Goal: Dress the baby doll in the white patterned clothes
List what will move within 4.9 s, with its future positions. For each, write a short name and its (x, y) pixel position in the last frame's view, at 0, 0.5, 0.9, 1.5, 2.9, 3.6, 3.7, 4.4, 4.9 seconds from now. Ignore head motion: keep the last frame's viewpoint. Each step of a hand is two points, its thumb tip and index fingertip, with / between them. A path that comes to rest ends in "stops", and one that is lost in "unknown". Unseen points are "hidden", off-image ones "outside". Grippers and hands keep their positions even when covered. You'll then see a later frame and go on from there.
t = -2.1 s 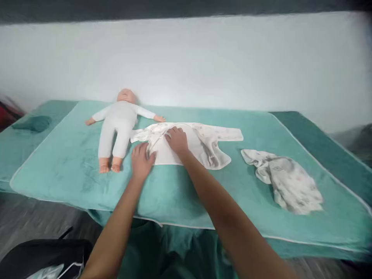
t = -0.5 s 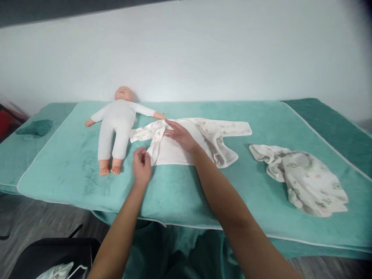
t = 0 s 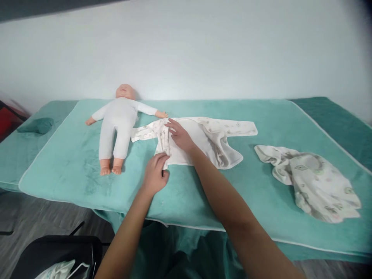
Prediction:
white patterned baby shirt: (195, 140) (193, 140) (195, 140) (191, 141) (190, 144) stops
left hand: (163, 169)/(169, 157) (158, 161)/(161, 159) (159, 160)/(159, 159) (157, 167)/(164, 166) (154, 165)/(157, 164) stops
right hand: (169, 133)/(164, 125) (165, 131)/(165, 125) (170, 124)/(169, 119) (167, 136)/(164, 134) (222, 168)/(220, 171) (213, 136)/(212, 133) (212, 132)/(210, 133) (216, 131)/(220, 136) (229, 152)/(230, 156)

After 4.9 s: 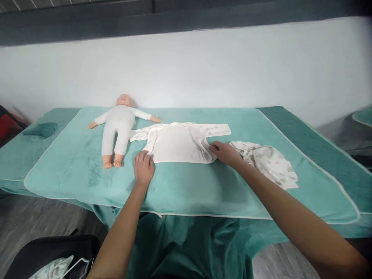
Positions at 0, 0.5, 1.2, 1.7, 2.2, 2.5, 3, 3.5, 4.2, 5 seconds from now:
baby doll: (119, 124) (119, 124) (119, 124) (119, 124) (119, 124) (119, 124) (119, 124) (119, 124) (122, 126) (166, 131)
left hand: (150, 159)/(153, 159) (150, 159)/(153, 158) (150, 159)/(153, 159) (151, 159)/(153, 159) (151, 159)/(153, 159) (150, 159)/(152, 157) (146, 158)/(144, 152) (148, 160)/(151, 156) (111, 139)/(110, 135) (158, 139)/(152, 130)
right hand: (210, 148)/(212, 151) (215, 155)/(218, 156) (205, 143)/(200, 139) (199, 127)/(200, 127) (203, 132)/(203, 130) (205, 145)/(198, 138) (202, 147)/(193, 138) (152, 129)/(152, 124) (120, 105)/(125, 108) (160, 105)/(170, 94)

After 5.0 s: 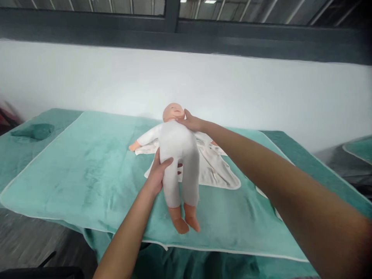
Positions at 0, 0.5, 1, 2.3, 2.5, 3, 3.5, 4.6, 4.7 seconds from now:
baby doll: (178, 147) (193, 154) (193, 156) (201, 159) (200, 159) (196, 154) (190, 155) (191, 158) (192, 159)
white patterned baby shirt: (205, 163) (205, 163) (178, 161) (182, 164) (181, 163) (180, 161) (185, 161) (189, 158) (189, 158)
left hand: (174, 158)/(164, 145) (191, 162)/(179, 152) (180, 157)/(180, 156) (165, 151)/(165, 152) (165, 148)/(162, 147) (165, 146)/(165, 148) (177, 143)/(179, 143) (176, 182)/(180, 171) (175, 182)/(178, 172)
right hand: (174, 120)/(183, 109) (190, 130)/(198, 119) (162, 150)/(160, 144) (171, 143)/(171, 140) (216, 137)/(213, 136) (208, 140)/(211, 137) (202, 145)/(208, 139) (207, 145)/(207, 142) (208, 143)/(206, 141)

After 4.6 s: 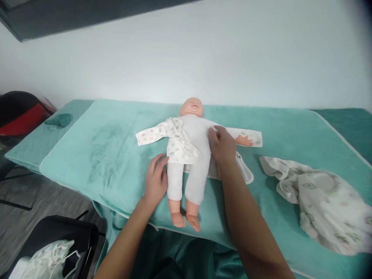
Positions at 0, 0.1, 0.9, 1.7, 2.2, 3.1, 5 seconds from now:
baby doll: (190, 145) (190, 146) (190, 146) (190, 146) (193, 140) (184, 136) (179, 146)
white patterned baby shirt: (183, 145) (183, 145) (183, 144) (188, 142) (202, 145) (216, 150) (187, 139)
left hand: (164, 169)/(169, 158) (164, 169)/(168, 159) (163, 170)/(167, 170) (166, 168)/(169, 161) (199, 156)/(198, 146) (218, 128)/(227, 126) (184, 113)/(186, 113)
right hand: (210, 130)/(212, 127) (210, 128)/(210, 125) (194, 112)/(192, 115) (231, 137)/(230, 137) (233, 145)/(230, 143) (239, 142)/(243, 143) (188, 156)/(180, 147)

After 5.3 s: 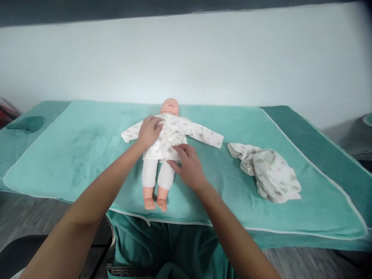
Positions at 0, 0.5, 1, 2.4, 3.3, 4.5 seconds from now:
baby doll: (164, 142) (164, 142) (164, 142) (164, 142) (172, 130) (169, 134)
white patterned baby shirt: (167, 137) (156, 143) (160, 138) (160, 134) (173, 118) (161, 131)
white patterned baby pants: (270, 171) (270, 171) (270, 171) (270, 171) (270, 171) (237, 156)
left hand: (161, 125)/(162, 122) (149, 142)/(152, 135) (124, 135)/(127, 127) (126, 138)/(129, 135) (157, 130)/(154, 127) (179, 185)/(181, 173)
right hand: (171, 160)/(171, 147) (168, 163)/(164, 164) (165, 119)/(166, 115) (183, 138)/(182, 142) (184, 139)/(188, 127) (218, 169)/(220, 163)

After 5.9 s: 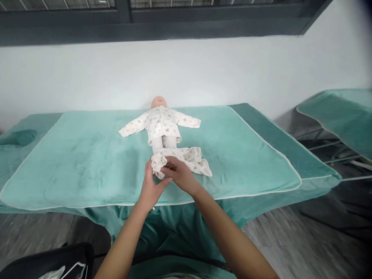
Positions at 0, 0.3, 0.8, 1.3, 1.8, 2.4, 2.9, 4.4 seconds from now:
white patterned baby pants: (177, 160) (164, 164) (147, 159) (154, 167) (161, 169) (169, 173) (172, 179) (176, 167)
left hand: (169, 175)/(156, 155) (146, 158)/(149, 160) (111, 131)/(107, 129) (117, 129)/(118, 132) (148, 143)/(150, 139) (165, 154)/(165, 151) (175, 179)/(175, 168) (176, 158)/(177, 153)
right hand: (160, 168)/(159, 163) (167, 154)/(170, 156) (181, 150)/(164, 153) (177, 143)/(185, 148) (169, 132)/(169, 140) (172, 138)/(166, 146) (176, 136)/(166, 143) (185, 154)/(181, 150)

